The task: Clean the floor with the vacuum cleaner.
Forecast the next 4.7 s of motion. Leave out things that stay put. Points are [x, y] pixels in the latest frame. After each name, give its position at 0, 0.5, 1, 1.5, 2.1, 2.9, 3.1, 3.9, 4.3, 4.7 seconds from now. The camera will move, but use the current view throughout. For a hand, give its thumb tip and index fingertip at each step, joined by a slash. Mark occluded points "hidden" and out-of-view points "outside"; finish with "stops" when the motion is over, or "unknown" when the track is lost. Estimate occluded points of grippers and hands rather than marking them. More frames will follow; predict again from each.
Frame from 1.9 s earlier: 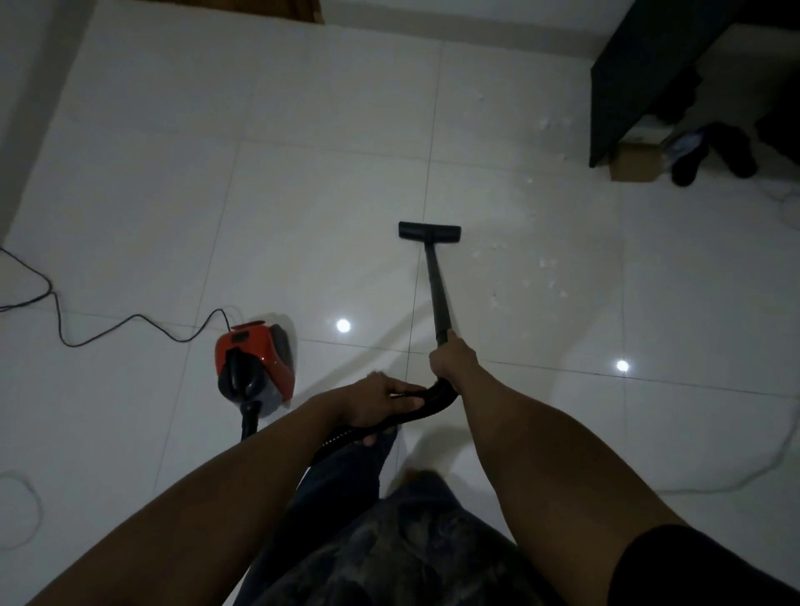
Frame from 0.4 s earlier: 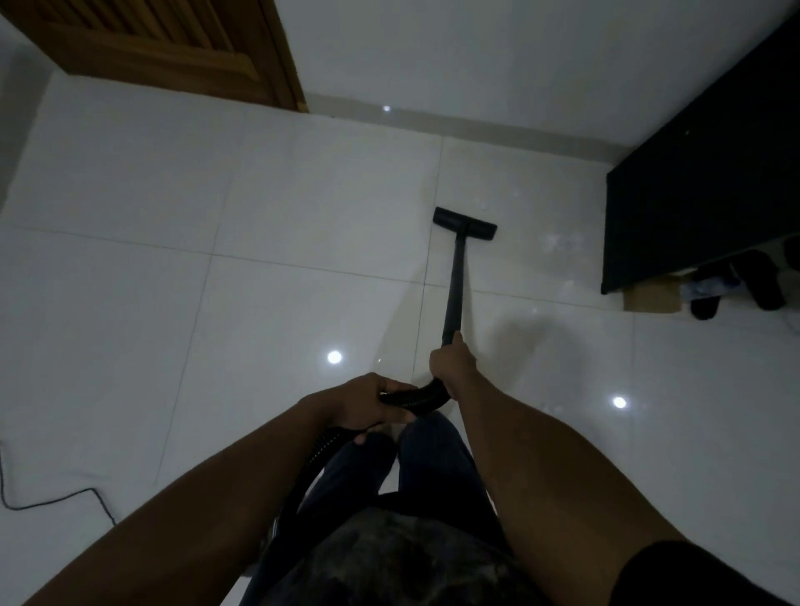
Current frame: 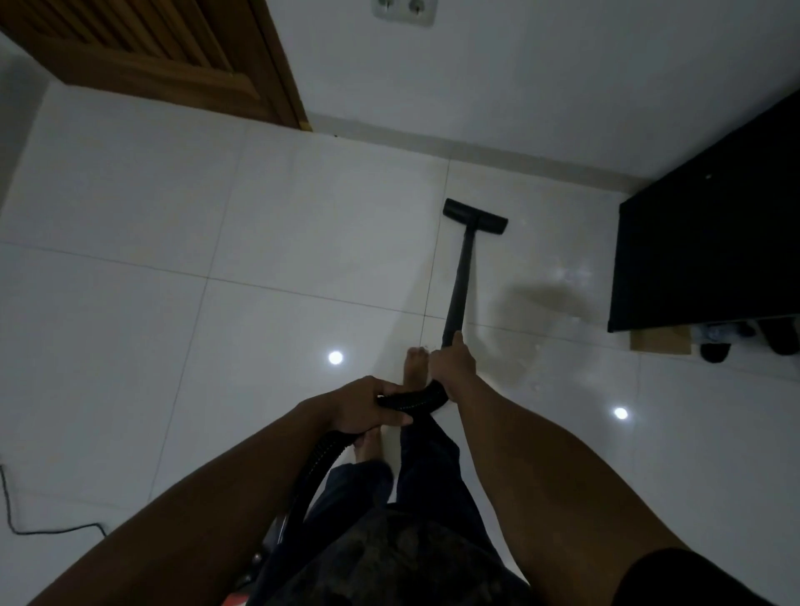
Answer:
black vacuum wand with hose and floor nozzle: [460, 287] [477, 208] [481, 217] [472, 353] outside outside outside outside outside outside
red vacuum cleaner canister: [240, 596] [304, 474] hidden hidden outside [268, 586] stops
left hand: [410, 420]/[414, 400] [440, 325]/[442, 311] [445, 342]/[444, 309] [404, 540]/[414, 487] outside outside outside outside outside outside
right hand: [436, 360]/[462, 330] [460, 279]/[478, 253] [461, 283]/[481, 265] [439, 420]/[467, 393] outside outside outside outside outside outside

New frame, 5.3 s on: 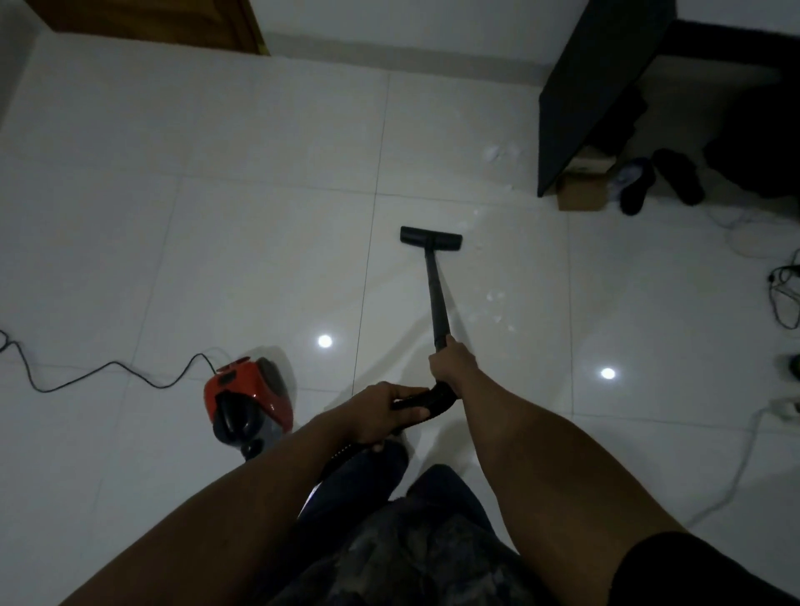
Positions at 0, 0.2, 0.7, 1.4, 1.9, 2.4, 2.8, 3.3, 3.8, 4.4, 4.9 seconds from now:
black vacuum wand with hose and floor nozzle: [438, 300] [434, 257] [436, 131] [436, 28] [436, 17] [439, 73] [433, 169] [453, 346] [462, 597] outside outside
red vacuum cleaner canister: [248, 404] [247, 374] [257, 251] hidden hidden hidden [258, 325] [272, 436] [269, 585] [290, 413] [290, 413]
left hand: [429, 406]/[431, 386] [423, 350]/[425, 333] [422, 197]/[422, 202] [429, 79]/[429, 81] [425, 67]/[423, 67] [419, 138]/[420, 133] [404, 284]/[410, 266] [417, 493]/[421, 456] outside outside outside
right hand: [437, 358]/[449, 333] [435, 314]/[447, 292] [428, 187]/[444, 183] [435, 83]/[445, 76] [432, 70]/[442, 67] [434, 133]/[446, 122] [425, 243]/[441, 219] [440, 414]/[460, 377] outside/[463, 603] outside outside

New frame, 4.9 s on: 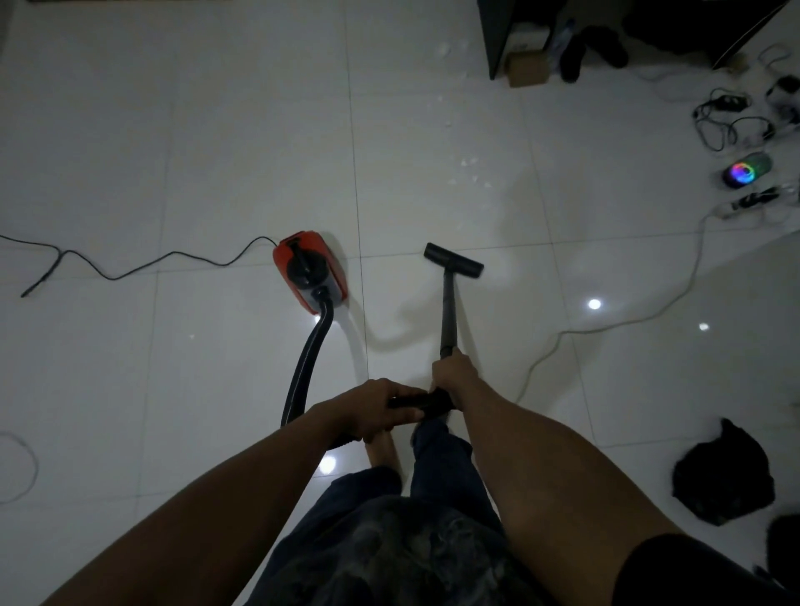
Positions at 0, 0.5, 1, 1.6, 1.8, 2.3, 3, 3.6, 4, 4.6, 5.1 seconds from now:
black vacuum wand with hose and floor nozzle: [449, 319] [494, 257] [513, 184] [498, 100] [486, 74] [480, 14] outside outside outside outside outside
red vacuum cleaner canister: [309, 270] [309, 270] [309, 270] [309, 270] [309, 270] [374, 48] outside outside outside outside outside
left hand: [418, 408]/[426, 388] [485, 339]/[485, 323] [540, 252]/[529, 249] [514, 153]/[509, 157] [498, 122]/[496, 126] [486, 51]/[482, 64] outside outside outside outside outside
right hand: [439, 372]/[453, 352] [486, 311]/[495, 297] [520, 239]/[519, 222] [505, 155]/[505, 142] [491, 129]/[493, 120] [482, 72]/[485, 62] outside outside outside outside outside

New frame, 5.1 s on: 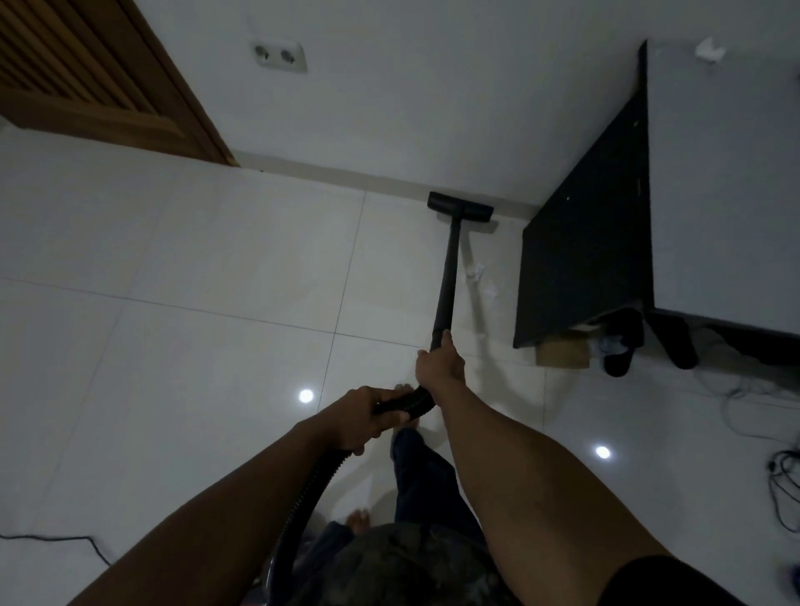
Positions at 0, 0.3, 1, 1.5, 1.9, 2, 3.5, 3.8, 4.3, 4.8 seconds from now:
black vacuum wand with hose and floor nozzle: [448, 285] [430, 385] outside outside outside outside outside outside outside outside
red vacuum cleaner canister: [276, 602] outside outside outside outside outside stops
left hand: [405, 412]/[409, 390] [377, 563]/[387, 519] outside outside outside outside outside outside outside outside
right hand: [426, 352]/[450, 329] [407, 457]/[437, 422] outside outside outside outside outside outside outside outside

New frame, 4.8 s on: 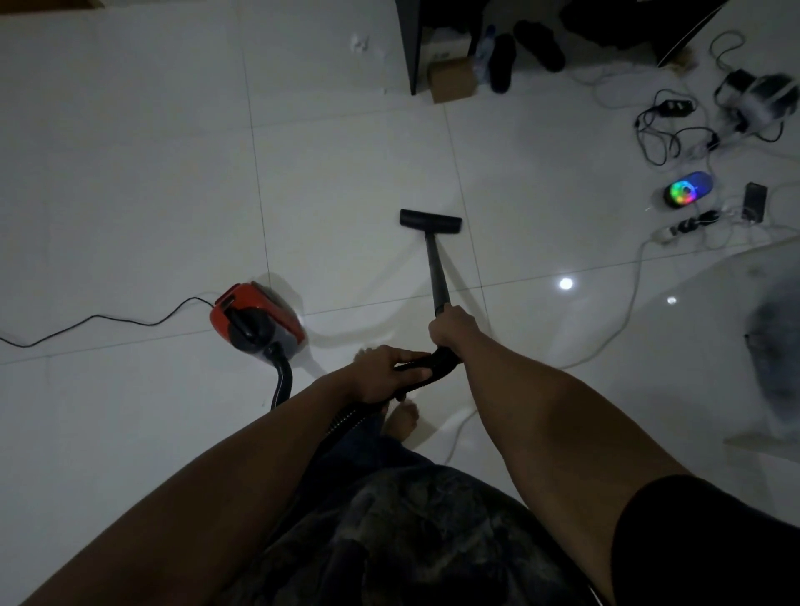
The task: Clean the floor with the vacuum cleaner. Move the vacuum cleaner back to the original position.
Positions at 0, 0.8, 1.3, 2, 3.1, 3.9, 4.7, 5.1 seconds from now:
black vacuum wand with hose and floor nozzle: [438, 277] [425, 154] [443, 77] outside outside outside outside outside
red vacuum cleaner canister: [255, 321] [255, 321] [262, 299] [262, 272] hidden hidden [267, 254] [267, 254]
left hand: [428, 369]/[433, 353] [421, 217]/[427, 213] [448, 134]/[449, 136] [429, 23]/[432, 19] outside outside outside outside
right hand: [439, 327]/[448, 307] [432, 207]/[442, 196] [448, 140]/[453, 126] [427, 41]/[428, 35] outside outside outside outside

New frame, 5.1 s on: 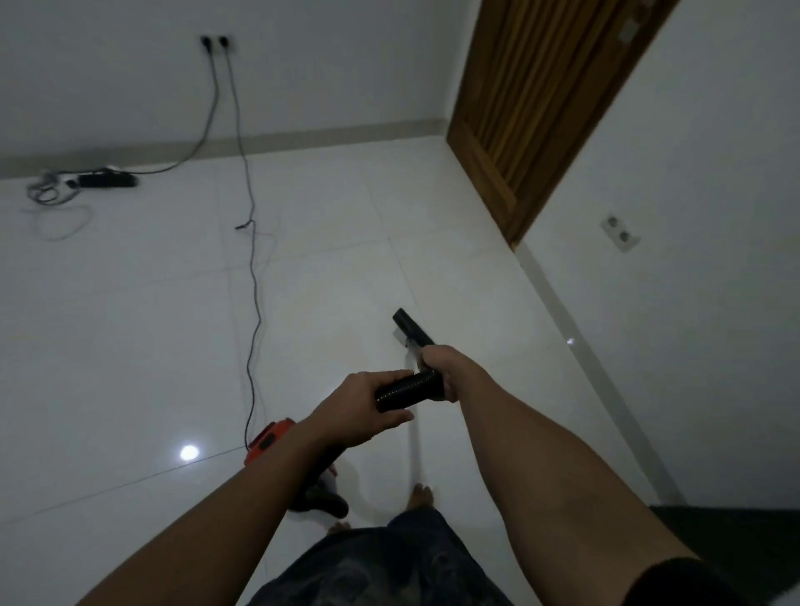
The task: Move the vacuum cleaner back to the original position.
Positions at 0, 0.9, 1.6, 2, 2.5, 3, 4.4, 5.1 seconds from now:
black vacuum wand with hose and floor nozzle: [424, 362] [298, 311] [269, 334] [277, 332] [274, 343] [285, 332] [295, 329] [309, 316]
red vacuum cleaner canister: [281, 450] [281, 450] [281, 450] [281, 450] [281, 450] [281, 450] [277, 440] [265, 424]
left hand: [410, 413]/[414, 371] [273, 294]/[256, 260] [252, 376]/[231, 366] [270, 382]/[253, 373] [272, 378]/[269, 370] [261, 388]/[246, 373] [284, 422]/[272, 411] [268, 401]/[255, 398]
right hand: [424, 365]/[423, 367] [284, 291]/[290, 296] [262, 304]/[277, 312] [268, 338]/[272, 342] [273, 374]/[267, 366] [276, 378]/[278, 362] [272, 372]/[286, 354] [286, 362]/[303, 325]

